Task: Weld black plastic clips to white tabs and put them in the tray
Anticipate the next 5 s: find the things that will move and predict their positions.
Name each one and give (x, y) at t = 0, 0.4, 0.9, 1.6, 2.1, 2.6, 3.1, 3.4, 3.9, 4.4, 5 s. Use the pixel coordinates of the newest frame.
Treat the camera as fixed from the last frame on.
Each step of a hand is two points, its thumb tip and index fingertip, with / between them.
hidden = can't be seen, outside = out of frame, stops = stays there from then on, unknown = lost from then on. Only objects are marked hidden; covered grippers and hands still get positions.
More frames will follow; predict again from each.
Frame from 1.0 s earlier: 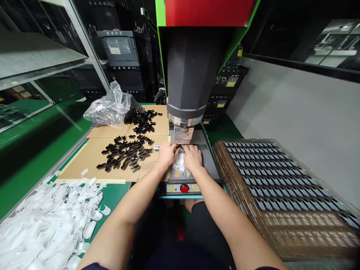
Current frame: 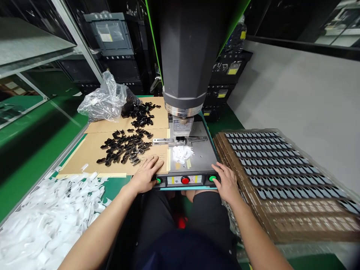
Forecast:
black plastic clip: (178, 139) (178, 139) (178, 139) (178, 139) (181, 151) (184, 168) (186, 173) (186, 174) (183, 175) (183, 177) (189, 182)
black plastic clip: (183, 139) (183, 139) (183, 139) (183, 139) (184, 139) (189, 167) (191, 173) (192, 175) (196, 174) (196, 176) (197, 183)
left hand: (156, 180)/(163, 162) (165, 178)/(165, 160) (181, 163)/(176, 149) (177, 145)/(173, 137) unknown
right hand: (216, 178)/(212, 166) (204, 167)/(202, 157) (189, 160)/(188, 149) (192, 143)/(191, 141) (184, 140)/(184, 138) (188, 171)/(189, 164) (188, 176)/(192, 170) (189, 177)/(192, 171) (197, 174)/(195, 165) (197, 175)/(194, 168) (190, 180)/(191, 180)

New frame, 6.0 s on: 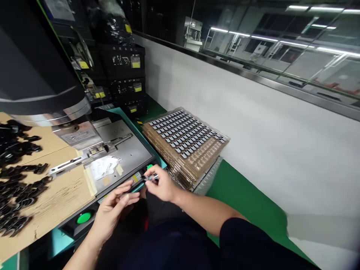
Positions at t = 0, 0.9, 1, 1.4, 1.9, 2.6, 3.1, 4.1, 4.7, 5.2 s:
black plastic clip: (150, 178) (214, 137) (214, 138) (212, 139) hidden hidden hidden hidden hidden hidden
black plastic clip: (154, 177) (215, 136) (215, 136) (213, 139) hidden hidden hidden hidden hidden hidden
white plastic tab: hidden hidden hidden hidden hidden hidden hidden (73, 169) (91, 149) hidden
white plastic tab: hidden hidden hidden hidden hidden hidden hidden (117, 148) (99, 146) hidden
left hand: (127, 196)/(128, 190) (139, 213)/(135, 223) (138, 212)/(135, 222) (140, 213)/(137, 222) (142, 212)/(139, 220) (98, 174)/(94, 171) (103, 167)/(101, 165) (74, 171)/(76, 167) (93, 152)/(97, 150) (94, 163)/(92, 154)
right hand: (147, 181)/(147, 174) (213, 139)/(214, 137) (213, 139)/(215, 136) (211, 142)/(212, 138) (209, 140)/(210, 137) (112, 160)/(110, 155) (109, 158)/(109, 158) (118, 149)/(113, 146) (103, 147)/(97, 146) (108, 149)/(96, 144)

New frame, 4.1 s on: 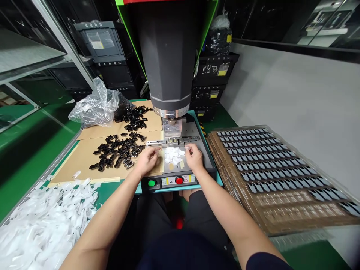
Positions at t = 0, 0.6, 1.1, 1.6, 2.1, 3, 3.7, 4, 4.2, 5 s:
black plastic clip: hidden hidden hidden (128, 163) (139, 161) (168, 142) (170, 141) (170, 141) (170, 141) hidden
black plastic clip: hidden hidden hidden hidden (144, 157) (173, 141) (175, 140) (175, 140) (175, 140) hidden
white plastic tab: (158, 151) (170, 142) hidden hidden hidden hidden hidden hidden hidden hidden
white plastic tab: (187, 149) (175, 141) hidden hidden hidden hidden hidden hidden hidden hidden
left hand: (158, 153)/(160, 150) (171, 144)/(173, 144) (169, 153)/(170, 145) (132, 165)/(133, 161) (139, 161)/(141, 159) (169, 143)/(171, 140) (161, 164)/(161, 152) (150, 181)/(156, 164) (156, 178)/(158, 162) (176, 168)/(170, 154)
right hand: (188, 150)/(184, 146) (178, 144)/(174, 141) (180, 146)/(174, 139) (145, 160)/(138, 155) (150, 159)/(146, 155) (175, 142)/(176, 139) (195, 161)/(194, 152) (208, 176)/(203, 165) (204, 173)/(200, 162) (183, 160)/(180, 147)

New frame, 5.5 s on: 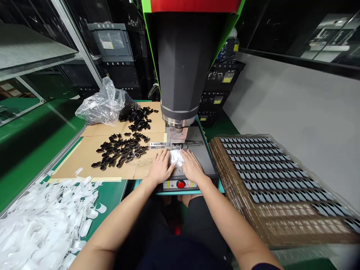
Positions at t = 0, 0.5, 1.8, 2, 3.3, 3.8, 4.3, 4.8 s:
black plastic clip: hidden (174, 144) (175, 171) (176, 172) (185, 188) (330, 219) (357, 234) (352, 232)
black plastic clip: hidden (180, 144) (181, 171) (181, 171) (187, 190) (338, 221) outside outside
left hand: (175, 164)/(170, 152) (174, 150)/(173, 142) (178, 177)/(176, 170) (179, 177)/(176, 170) (181, 188)/(179, 184) (180, 195)/(180, 191) (178, 207)/(176, 202) (180, 214)/(179, 208)
right hand: (185, 164)/(180, 152) (183, 150)/(183, 142) (181, 175)/(182, 168) (180, 175)/(182, 168) (182, 193)/(183, 183) (320, 217)/(321, 209) (349, 236)/(355, 233) (339, 235)/(343, 227)

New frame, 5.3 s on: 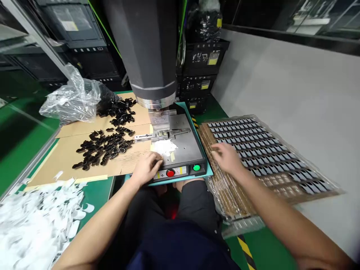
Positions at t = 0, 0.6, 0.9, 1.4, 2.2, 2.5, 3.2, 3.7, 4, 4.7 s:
black plastic clip: hidden hidden hidden hidden hidden hidden (133, 145) (137, 150) (135, 153) (132, 152)
white plastic tab: hidden hidden (163, 150) (155, 147) (161, 133) hidden hidden hidden hidden hidden
white plastic tab: hidden hidden (176, 145) (177, 142) (166, 132) hidden hidden hidden hidden hidden
left hand: (161, 161)/(161, 160) (162, 154)/(160, 155) (164, 154)/(162, 155) (154, 151)/(153, 153) (163, 139)/(164, 133) (163, 140)/(164, 132) (137, 148)/(136, 142) (139, 153)/(139, 150) (136, 155)/(137, 152) (132, 154)/(134, 153)
right hand: (216, 152)/(214, 148) (176, 146)/(173, 146) (178, 145)/(174, 144) (179, 144)/(175, 143) (167, 139)/(165, 132) (168, 139)/(165, 131) (168, 145)/(165, 139) (154, 146)/(151, 142) (148, 146)/(142, 141) (146, 147)/(140, 147)

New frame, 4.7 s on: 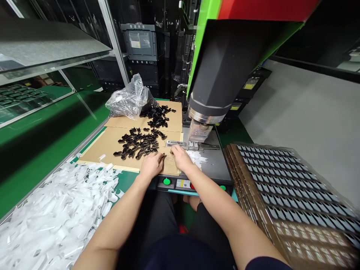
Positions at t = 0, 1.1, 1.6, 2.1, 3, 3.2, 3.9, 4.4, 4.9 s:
black plastic clip: (164, 156) (194, 146) (194, 146) hidden hidden (194, 144) (198, 170) (198, 176) (197, 178)
black plastic clip: (172, 152) (199, 147) (199, 147) (199, 147) (200, 147) (200, 145) (204, 171) (208, 176) (209, 179)
left hand: (162, 158)/(163, 157) (188, 154)/(186, 145) (163, 181)/(170, 165) unknown
right hand: (176, 155)/(170, 153) (207, 158)/(205, 149) (222, 192)/(221, 177) (205, 178)/(212, 166) (196, 148)/(199, 139) (196, 147)/(199, 138) (199, 175)/(200, 166) (206, 174)/(205, 168) (208, 177)/(206, 171)

